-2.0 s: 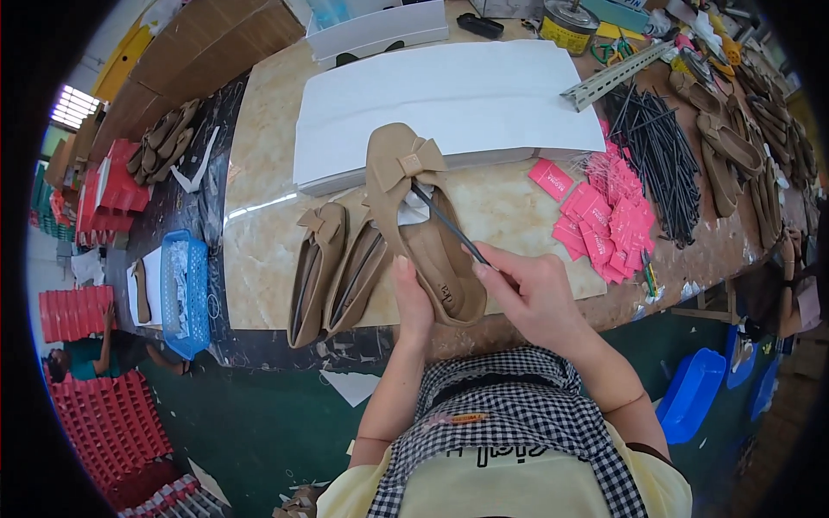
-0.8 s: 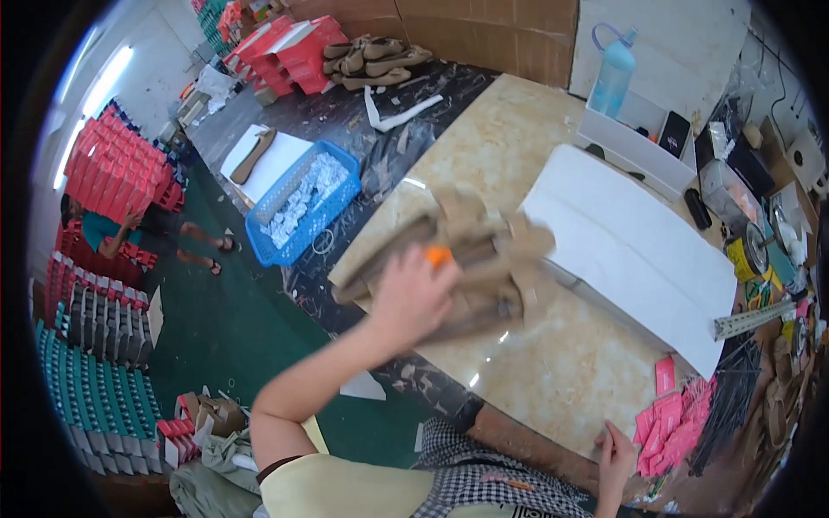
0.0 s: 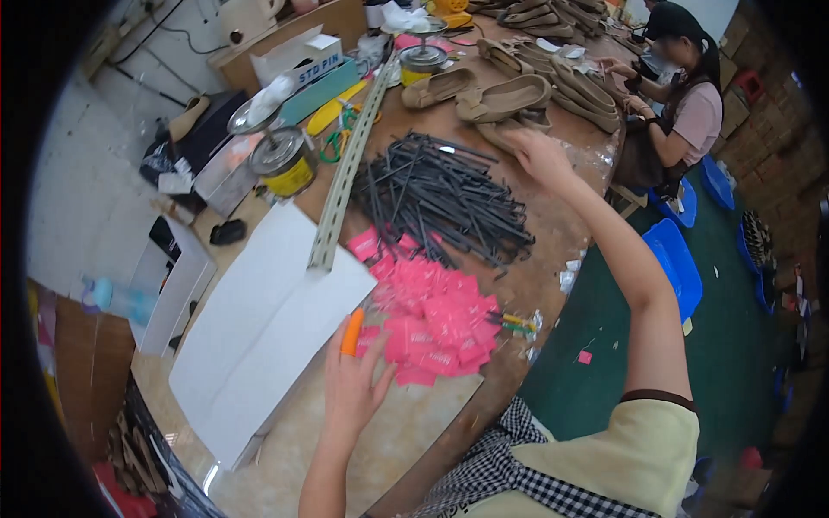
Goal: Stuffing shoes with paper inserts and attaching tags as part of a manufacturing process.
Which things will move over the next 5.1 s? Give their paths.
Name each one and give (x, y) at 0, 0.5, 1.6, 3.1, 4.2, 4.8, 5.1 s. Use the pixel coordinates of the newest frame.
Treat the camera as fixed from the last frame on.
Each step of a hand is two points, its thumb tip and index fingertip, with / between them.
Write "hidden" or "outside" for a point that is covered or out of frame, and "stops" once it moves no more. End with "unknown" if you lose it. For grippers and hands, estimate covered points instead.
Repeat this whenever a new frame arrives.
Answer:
tan flat shoe with bow: (505, 135) (471, 147) (332, 480) (301, 514) stops
tan flat shoe with bow: hidden (503, 125) (378, 410) (326, 491) stops
tan flat shoe with bow: hidden (496, 88) (384, 309) (364, 406) stops
white stuffing paper: hidden hidden hidden (388, 381) (347, 400) stops
white stuffing paper: hidden hidden hidden (254, 360) (259, 339) (390, 494) (347, 485)
left hand: (387, 369)/(381, 331) (442, 250)/(422, 231) (334, 472)/(304, 472) (434, 426)/(424, 417) (250, 349)/(222, 335) (366, 485)/(363, 482) (326, 485)/(317, 454)
right hand: (518, 148)/(508, 134) (473, 176)/(474, 175) (438, 377)/(396, 357) (404, 406)/(378, 386) (417, 483)/(403, 473) (365, 462)/(354, 462) (365, 484)/(322, 460)

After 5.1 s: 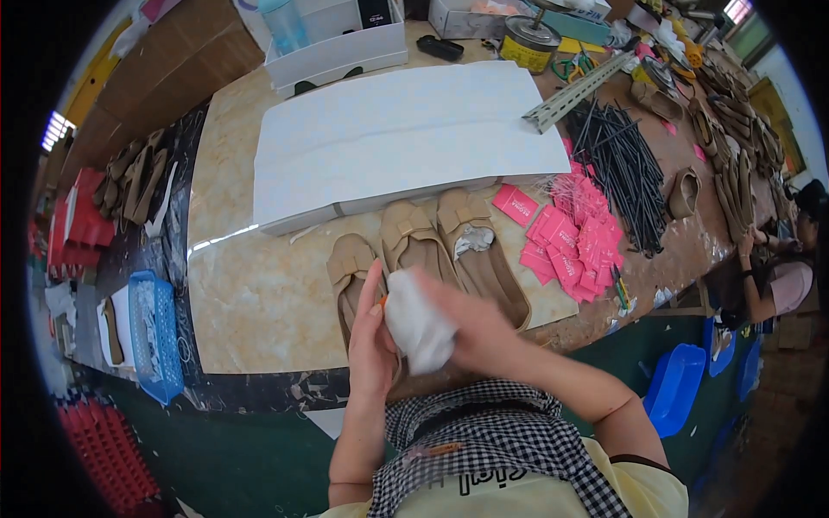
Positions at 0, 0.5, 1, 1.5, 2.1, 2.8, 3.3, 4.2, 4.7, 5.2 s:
tan flat shoe with bow: (352, 291) (352, 291) (352, 291) (352, 291) (352, 291) (373, 305) (375, 304) (361, 258) (366, 276) (289, 291)
tan flat shoe with bow: (417, 253) (414, 283) (426, 261) stops
white stuffing paper: (418, 320) (401, 273) (415, 248) stops
white stuffing paper: (404, 136) (404, 136) (404, 136) (389, 140) (426, 322) (370, 295) (357, 278) (345, 224) (353, 238) hidden
black plastic shoe stick: hidden hidden hidden hidden hidden hidden hidden (404, 266) (378, 257) (330, 287)
left hand: (380, 308)/(392, 271) (483, 343)/(472, 336) (358, 349)/(339, 330) (406, 138)/(390, 110) (391, 310)/(372, 286) (450, 354)/(436, 359) (348, 334)/(332, 317) (321, 296)/(354, 266) (338, 318)/(368, 278) (301, 321)/(267, 303)
right hand: (428, 334)/(418, 274) (417, 270)/(405, 243) (515, 267)/(519, 233) (540, 300)/(536, 264) (452, 305)/(448, 238) (374, 312)/(367, 289) (594, 209)/(598, 204) (452, 320)/(439, 284) (388, 297)/(382, 263) (627, 209)/(632, 211)

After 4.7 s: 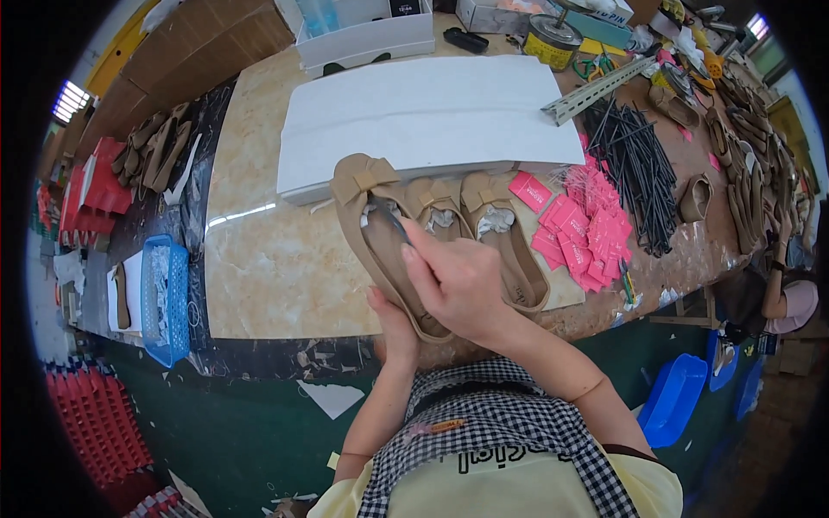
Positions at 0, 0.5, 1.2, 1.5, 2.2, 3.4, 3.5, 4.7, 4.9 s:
tan flat shoe with bow: (386, 246) (308, 257) (304, 278) (304, 278) (304, 278) (304, 278) (304, 278) (279, 281) (262, 277)
tan flat shoe with bow: (443, 223) (443, 223) (399, 246) (405, 227) (419, 235) (347, 282) (347, 282) (337, 257) (325, 250)
tan flat shoe with bow: (505, 242) (505, 242) (505, 242) (505, 242) (505, 242) (419, 238) (415, 241) (349, 297) (328, 298)
white stuffing paper: (496, 220) (496, 220) (496, 220) (496, 220) (496, 220) (409, 211) (404, 214) hidden hidden
white stuffing paper: (440, 219) (440, 219) (391, 211) (398, 193) (409, 202) hidden hidden hidden hidden
black plastic shoe stick: (399, 229) (349, 255) (292, 287) (292, 287) (292, 287) (292, 287) (292, 287) (270, 291) (254, 291)
black plastic shoe stick: hidden (650, 212) (594, 179) (441, 242) (413, 236) (341, 281) (341, 281) (340, 260) (322, 258)
black plastic shoe stick: hidden hidden hidden hidden hidden (458, 247) (449, 250) (357, 295) (334, 300)
left hand: (356, 283)/(387, 250) (317, 287)/(285, 267) (366, 266)/(398, 257) (369, 254)/(398, 234) (387, 255)/(414, 242) (380, 260)/(403, 246) (376, 263)/(398, 246) (336, 295)/(328, 276) (318, 296)/(307, 275)
right hand: (409, 260)/(406, 228) (640, 207)/(645, 210) (605, 226)/(603, 217) (478, 295)/(469, 258) (436, 275)/(441, 254) (495, 296)/(488, 267) (483, 302)/(472, 269) (486, 274)/(475, 263) (485, 270)/(475, 262)

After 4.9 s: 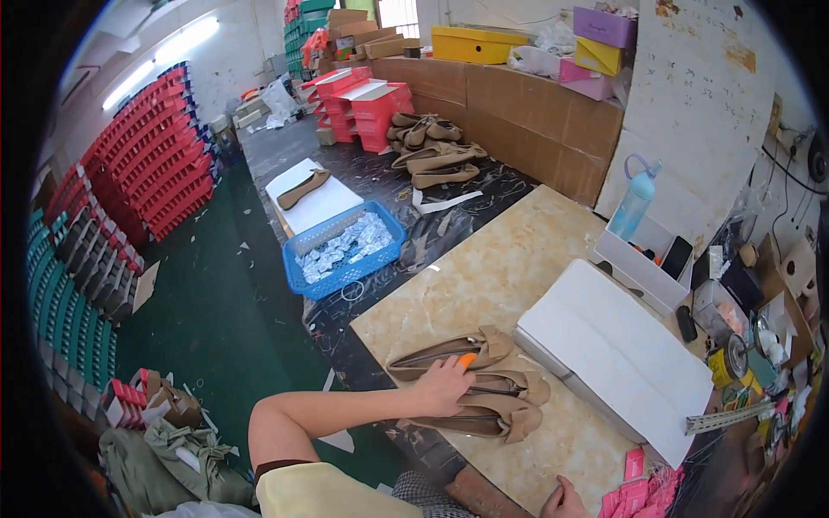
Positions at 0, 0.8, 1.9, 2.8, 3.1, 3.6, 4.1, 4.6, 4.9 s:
tan flat shoe with bow: outside outside (556, 442) (519, 447) (529, 443) stops
tan flat shoe with bow: hidden hidden (613, 449) (561, 460) stops
tan flat shoe with bow: hidden hidden (653, 447) (575, 486) stops
left hand: (461, 402)/(469, 383) (549, 369)/(581, 362) (538, 462)/(543, 431) (473, 415)/(490, 391) (466, 411)/(482, 387) (457, 395)/(471, 378) (464, 402)/(477, 382) stops
right hand: (561, 488)/(562, 478) outside (596, 495)/(606, 489) (644, 508)/(650, 510) (647, 514)/(647, 514) (630, 497)/(635, 499) (643, 514)/(647, 513) (632, 512)/(635, 514) (641, 512)/(644, 513)

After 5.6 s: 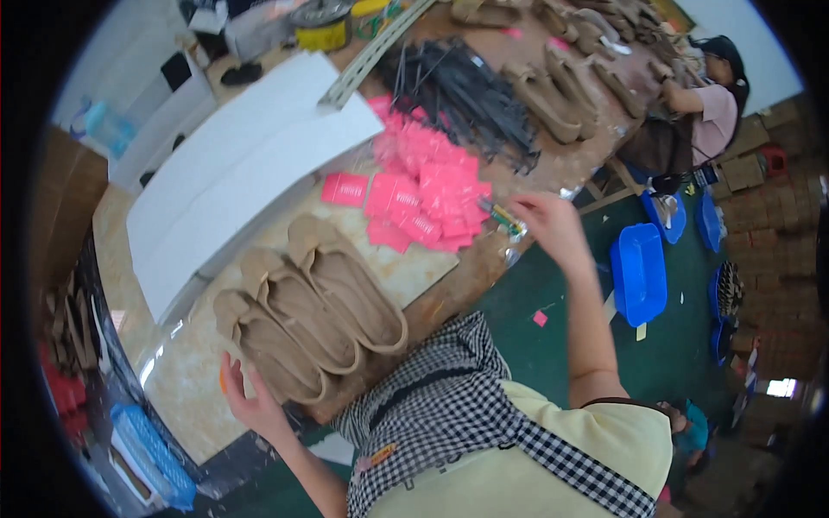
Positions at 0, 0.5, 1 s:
pink hang tag with string: (464, 194) (464, 176) (442, 153)
left hand: (259, 366)/(235, 349) (407, 358)/(390, 352) (383, 348)/(372, 330)
right hand: (518, 214)/(519, 206) (458, 134)/(457, 134) (470, 116)/(459, 108)

